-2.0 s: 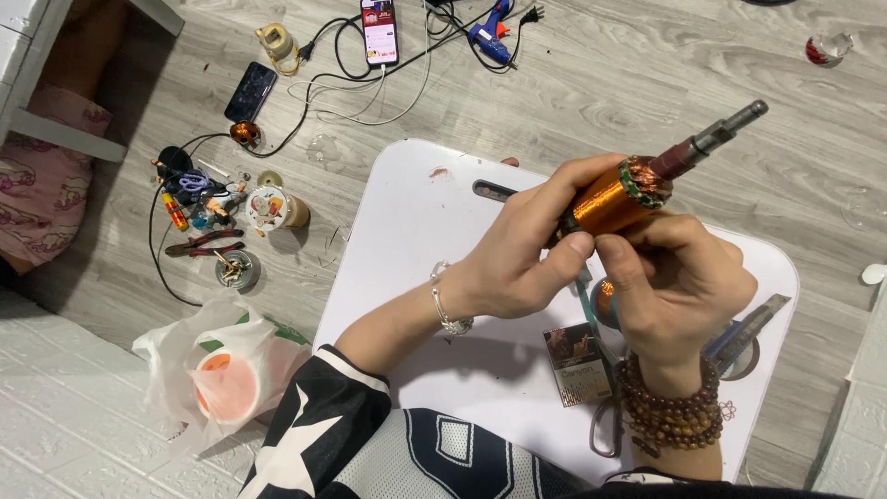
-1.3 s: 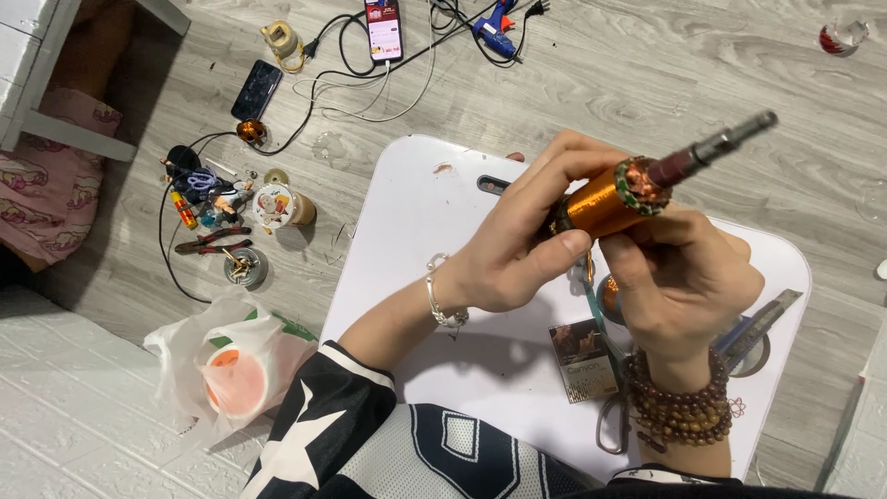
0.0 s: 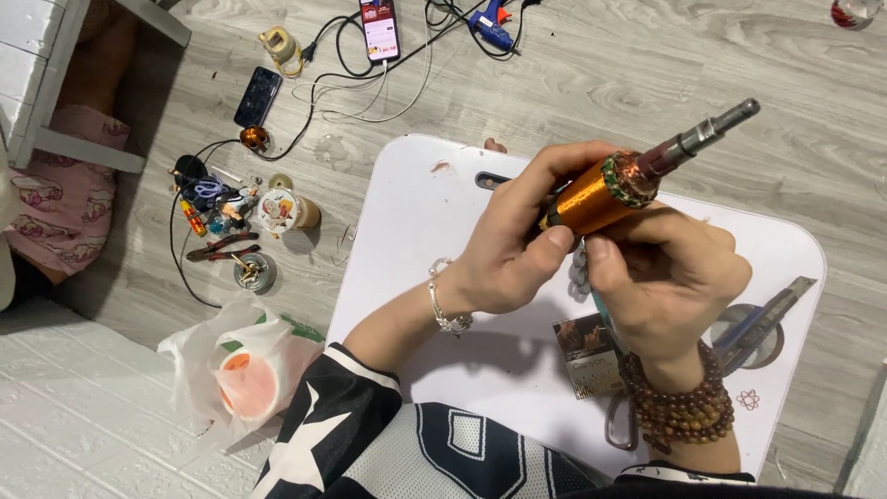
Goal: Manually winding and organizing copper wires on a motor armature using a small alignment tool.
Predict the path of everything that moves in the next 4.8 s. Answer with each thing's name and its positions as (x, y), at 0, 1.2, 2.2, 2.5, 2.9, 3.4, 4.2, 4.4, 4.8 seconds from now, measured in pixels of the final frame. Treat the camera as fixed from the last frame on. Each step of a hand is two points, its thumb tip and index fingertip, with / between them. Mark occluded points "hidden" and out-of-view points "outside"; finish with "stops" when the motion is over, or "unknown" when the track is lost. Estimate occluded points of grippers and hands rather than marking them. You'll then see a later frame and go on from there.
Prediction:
copper-wound motor armature: (613, 189) (616, 171) (619, 165) (627, 165) (653, 160) (676, 160) (695, 141) (699, 143) (690, 148)
left hand: (572, 231)/(612, 151) (603, 228)/(622, 139) (580, 199)/(630, 108) (593, 209)/(633, 108) (579, 200)/(612, 136) (510, 150)/(516, 72) (564, 206)/(577, 144) (561, 203)/(575, 142) (576, 206)/(579, 118)
right hand: (597, 247)/(607, 229) (613, 230)/(623, 221) (601, 211)/(597, 168) (602, 222)/(604, 172) (635, 209)/(622, 175) (651, 204)/(639, 171) (669, 180)/(650, 141) (672, 183)/(656, 140) (663, 190)/(650, 157)

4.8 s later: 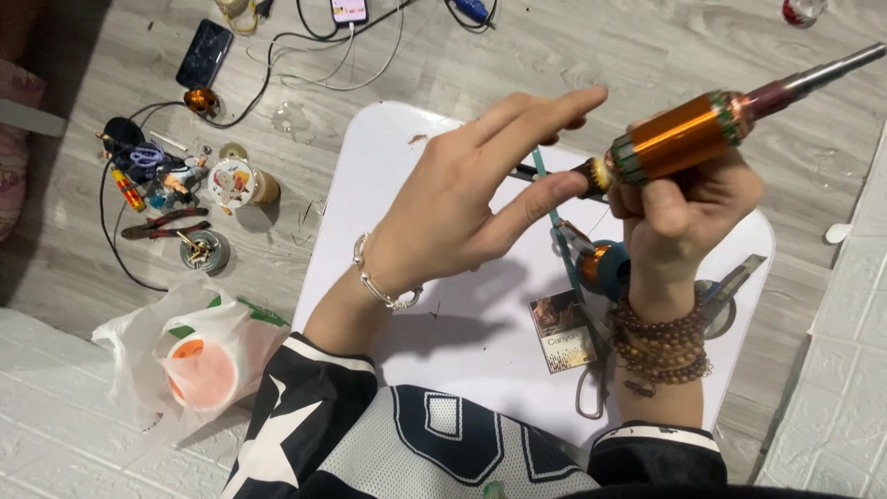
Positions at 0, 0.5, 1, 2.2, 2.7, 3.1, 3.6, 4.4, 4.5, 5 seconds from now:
copper-wound motor armature: (689, 133) (658, 145) (642, 172) (615, 165) (618, 155) (624, 145) (616, 159) (601, 164) (601, 168) (603, 172)
left hand: (585, 190)/(595, 94) (589, 200)/(634, 118) (584, 212)/(638, 126) (581, 216)/(627, 109) (588, 214)/(637, 108) (589, 201)/(620, 88) (583, 217)/(624, 97) (572, 215)/(616, 109) (574, 217)/(619, 113) (580, 231)/(624, 115)
right hand: (659, 176)/(648, 141) (625, 190)/(634, 159) (616, 223)/(641, 160) (616, 223)/(617, 205) (615, 213)/(618, 199) (627, 208)/(630, 208) (622, 216)/(627, 216) (597, 222)/(602, 216) (597, 225)/(602, 222) (606, 224)/(611, 189)

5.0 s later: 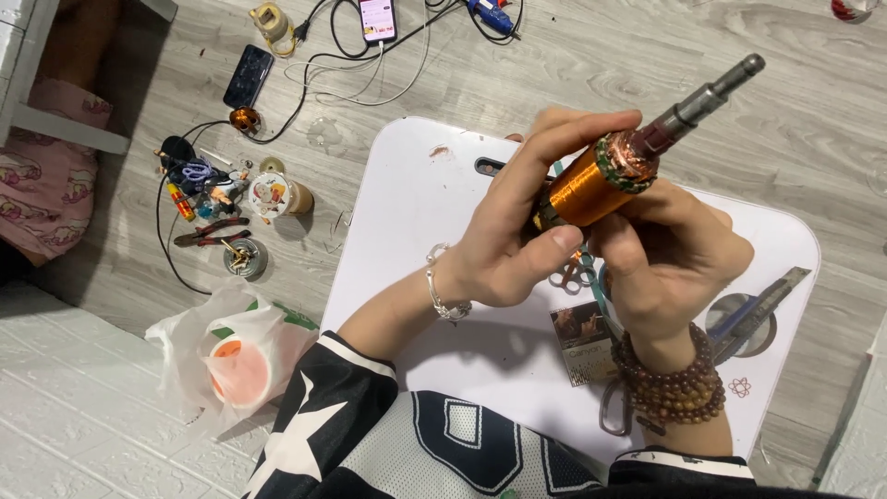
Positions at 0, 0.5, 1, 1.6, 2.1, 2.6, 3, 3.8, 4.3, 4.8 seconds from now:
copper-wound motor armature: (606, 177) (612, 163) (601, 171) (627, 149) (532, 114) (599, 149) (622, 175) (612, 171) (606, 179) (611, 178)
left hand: (579, 236)/(623, 121) (574, 212)/(617, 114) (572, 224)/(613, 121) (596, 189)/(629, 106) (497, 160)/(515, 65) (563, 192)/(593, 102) (582, 210)/(620, 129) (569, 216)/(614, 126) (562, 223)/(611, 134) (574, 227)/(616, 136)
right hand: (613, 229)/(618, 194) (609, 209)/(617, 183) (603, 223)/(615, 182) (617, 204)/(619, 186) (574, 210)/(577, 196) (591, 233)/(609, 182) (597, 233)/(617, 226) (604, 224)/(618, 221) (599, 230)/(613, 224) (598, 232)/(613, 229)

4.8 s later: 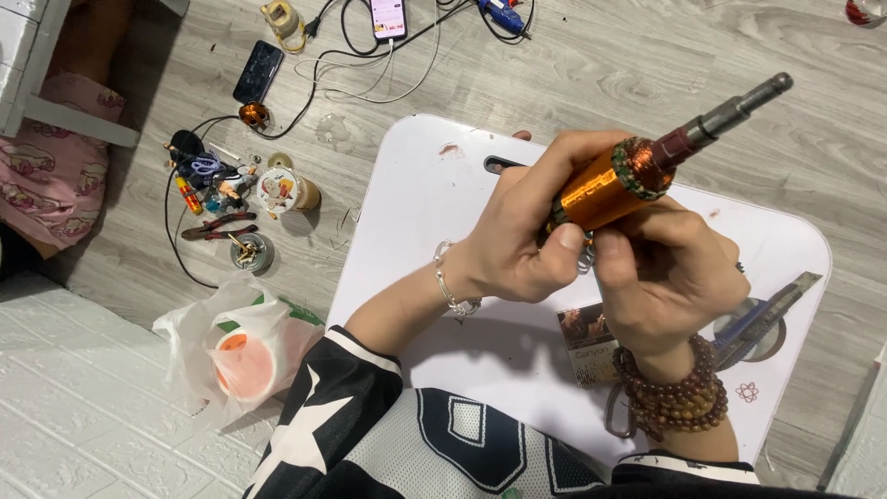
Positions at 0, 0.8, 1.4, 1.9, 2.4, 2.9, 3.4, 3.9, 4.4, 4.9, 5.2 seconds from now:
copper-wound motor armature: (621, 180) (617, 168) (628, 156) (611, 169) (618, 171) (627, 169) (637, 164) (637, 157) (635, 148) (638, 151) (634, 160)
left hand: (582, 229)/(626, 138) (586, 231)/(632, 133) (590, 207)/(634, 111) (579, 218)/(625, 130) (588, 225)/(644, 136) (592, 224)/(639, 133) (616, 207)/(647, 108) (608, 203)/(647, 120) (600, 200)/(652, 95) (597, 223)/(642, 102) (601, 215)/(642, 112)
right hand: (607, 234)/(622, 231) (611, 221)/(627, 220) (618, 206)/(631, 206) (609, 217)/(624, 216) (621, 221)/(632, 210) (624, 229)/(634, 187) (619, 213)/(639, 175) (622, 203)/(638, 195) (620, 198)/(634, 194) (626, 204)/(640, 200) (622, 207)/(642, 210)

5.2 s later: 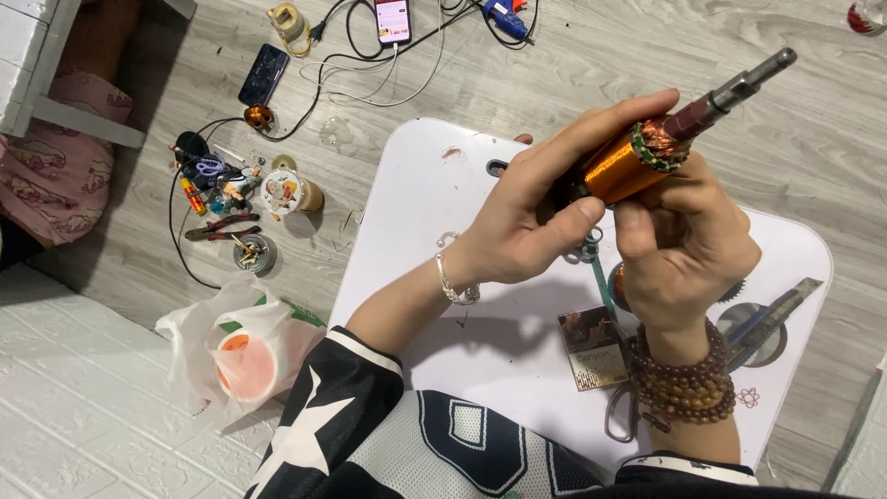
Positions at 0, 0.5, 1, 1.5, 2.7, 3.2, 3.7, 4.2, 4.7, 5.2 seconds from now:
copper-wound motor armature: (638, 159) (627, 161) (611, 164) (609, 175) (638, 167) (637, 166) (630, 166) (627, 169) (631, 163) (636, 170)
left hand: (605, 212)/(646, 110) (605, 220)/(636, 104) (593, 223)/(631, 98) (590, 196)/(632, 117) (603, 217)/(643, 123) (594, 207)/(631, 121) (606, 218)/(637, 116) (603, 227)/(630, 124) (613, 206)/(638, 123) (591, 183)/(623, 123)
right hand: (626, 206)/(646, 209) (617, 212)/(632, 209) (621, 206)/(629, 199) (620, 218)/(632, 213) (635, 213)/(650, 202) (634, 209)/(646, 201) (629, 211)/(639, 213) (625, 215)/(635, 197) (629, 211)/(640, 204) (616, 217)/(633, 211)

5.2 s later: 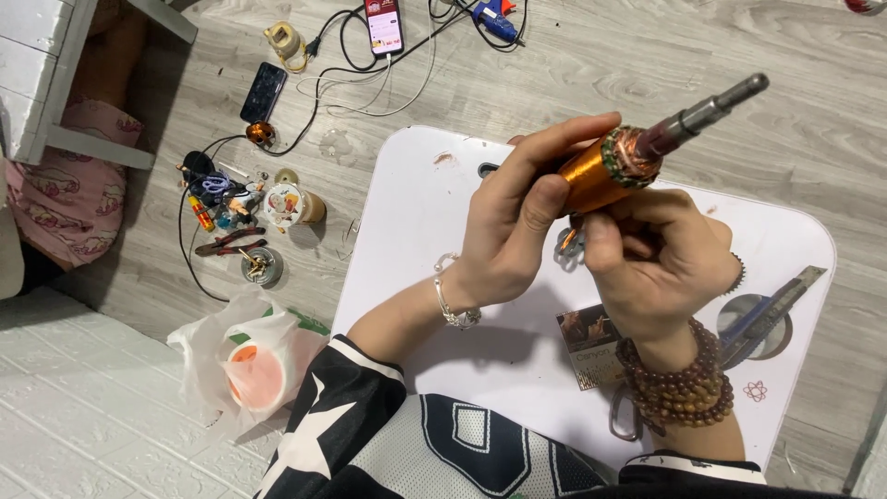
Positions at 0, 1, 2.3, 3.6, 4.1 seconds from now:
copper-wound motor armature: (614, 166) (601, 165) (608, 150) (601, 150) (601, 149)
left hand: (566, 183)/(595, 121) (563, 217)/(592, 124) (572, 205)/(593, 113) (562, 195)/(592, 115) (564, 204)/(598, 111)
right hand: (600, 215)/(617, 207) (596, 213)/(617, 211) (605, 190)/(610, 185) (589, 195)/(600, 203) (590, 197)/(603, 205)

